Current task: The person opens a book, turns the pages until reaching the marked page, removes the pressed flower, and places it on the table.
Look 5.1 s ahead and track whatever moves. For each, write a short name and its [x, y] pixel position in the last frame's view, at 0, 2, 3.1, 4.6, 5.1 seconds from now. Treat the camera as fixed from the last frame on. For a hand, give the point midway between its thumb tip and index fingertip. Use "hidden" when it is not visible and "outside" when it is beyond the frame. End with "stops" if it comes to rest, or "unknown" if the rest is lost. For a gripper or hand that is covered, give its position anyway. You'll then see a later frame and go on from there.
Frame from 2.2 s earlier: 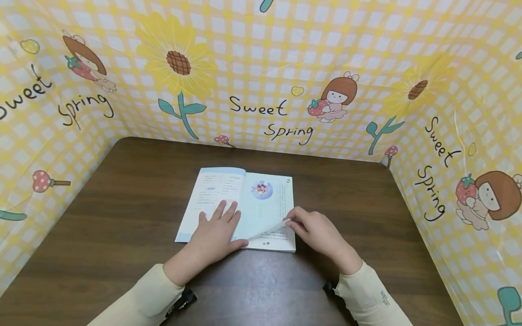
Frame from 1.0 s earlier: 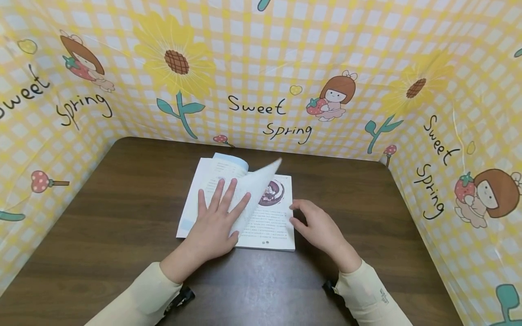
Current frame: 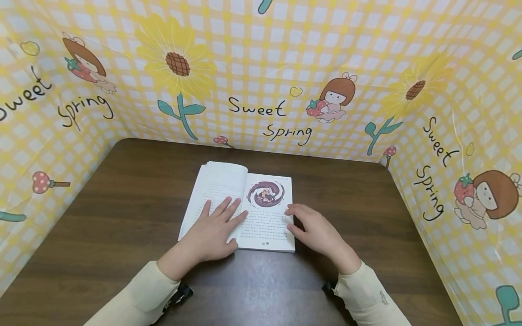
right hand: [278, 219] [268, 236] [278, 241] [278, 222] [284, 209]

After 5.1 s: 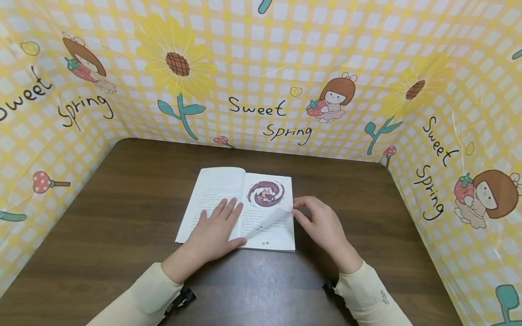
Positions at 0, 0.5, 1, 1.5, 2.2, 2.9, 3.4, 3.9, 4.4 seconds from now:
left hand: [236, 220] [233, 209] [232, 209] [234, 212] [235, 220] [236, 219] [234, 220] [231, 219] unknown
right hand: [284, 209] [285, 208] [284, 208] [283, 209] [281, 212] [277, 218] [272, 225] [268, 231] [268, 235]

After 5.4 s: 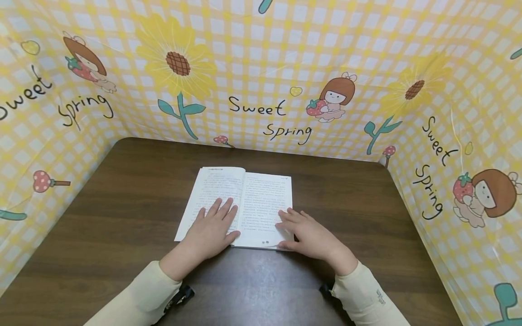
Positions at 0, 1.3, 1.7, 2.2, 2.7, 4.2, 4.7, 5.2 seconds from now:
right hand: [268, 235] [277, 231] [278, 228] [277, 224] [281, 216] stops

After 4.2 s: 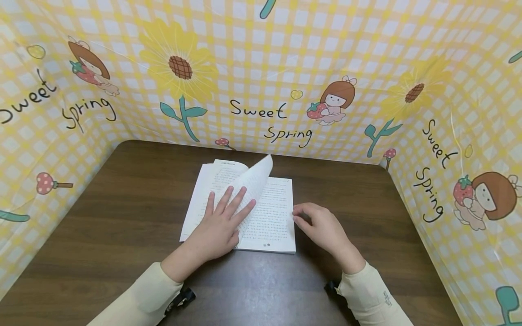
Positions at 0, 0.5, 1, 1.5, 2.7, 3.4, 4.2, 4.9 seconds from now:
left hand: [237, 214] [237, 220] [234, 224] [237, 224] [233, 221] stops
right hand: [284, 215] [283, 217] [282, 218] [281, 219] [272, 233] [271, 238] [271, 237] [279, 239]

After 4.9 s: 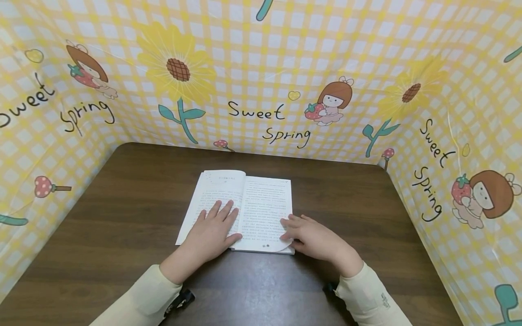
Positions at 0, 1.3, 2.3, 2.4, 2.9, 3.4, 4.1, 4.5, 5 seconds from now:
right hand: [278, 240] [275, 224] [282, 213] [282, 212] [282, 213] [281, 214] [281, 216] [280, 217] [278, 219]

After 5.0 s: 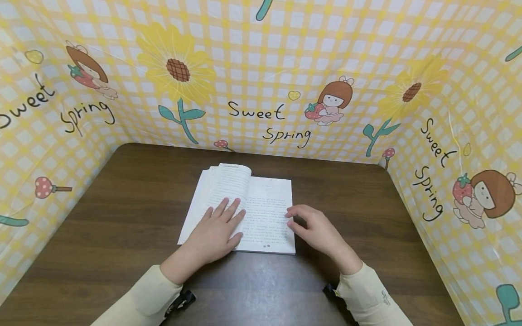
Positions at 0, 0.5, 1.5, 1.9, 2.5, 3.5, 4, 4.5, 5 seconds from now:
right hand: [278, 219] [274, 223] [269, 236] [269, 238] [268, 238] [275, 242] [280, 242] [277, 232] [276, 225]

